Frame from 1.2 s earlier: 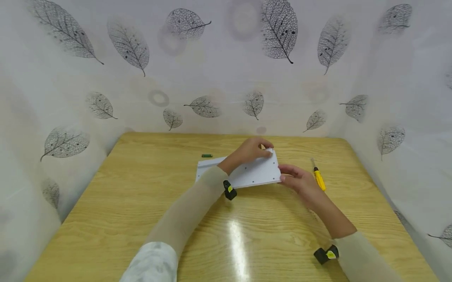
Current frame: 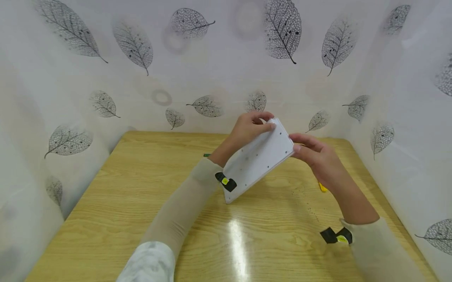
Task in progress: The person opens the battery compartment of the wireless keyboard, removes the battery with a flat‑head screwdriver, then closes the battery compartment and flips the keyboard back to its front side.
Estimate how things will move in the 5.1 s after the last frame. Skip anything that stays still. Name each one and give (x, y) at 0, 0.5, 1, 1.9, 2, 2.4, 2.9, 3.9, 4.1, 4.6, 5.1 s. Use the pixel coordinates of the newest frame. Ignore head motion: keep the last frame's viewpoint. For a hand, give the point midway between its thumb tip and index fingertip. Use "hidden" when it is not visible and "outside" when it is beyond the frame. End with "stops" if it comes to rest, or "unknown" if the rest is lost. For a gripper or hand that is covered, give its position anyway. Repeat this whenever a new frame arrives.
white wireless keyboard: (256, 160) (268, 157) (267, 157) (261, 160) (260, 160) (253, 160) (244, 161) (235, 164) (237, 166) (239, 170) (236, 175)
left hand: (274, 121) (273, 115) (267, 116) (265, 133) (263, 135) (252, 140) (237, 146) (208, 155) (206, 158) (201, 167) (195, 176)
right hand: (291, 143) (295, 136) (287, 137) (277, 142) (274, 142) (261, 139) (242, 140) (228, 156) (230, 158) (233, 166) (247, 176)

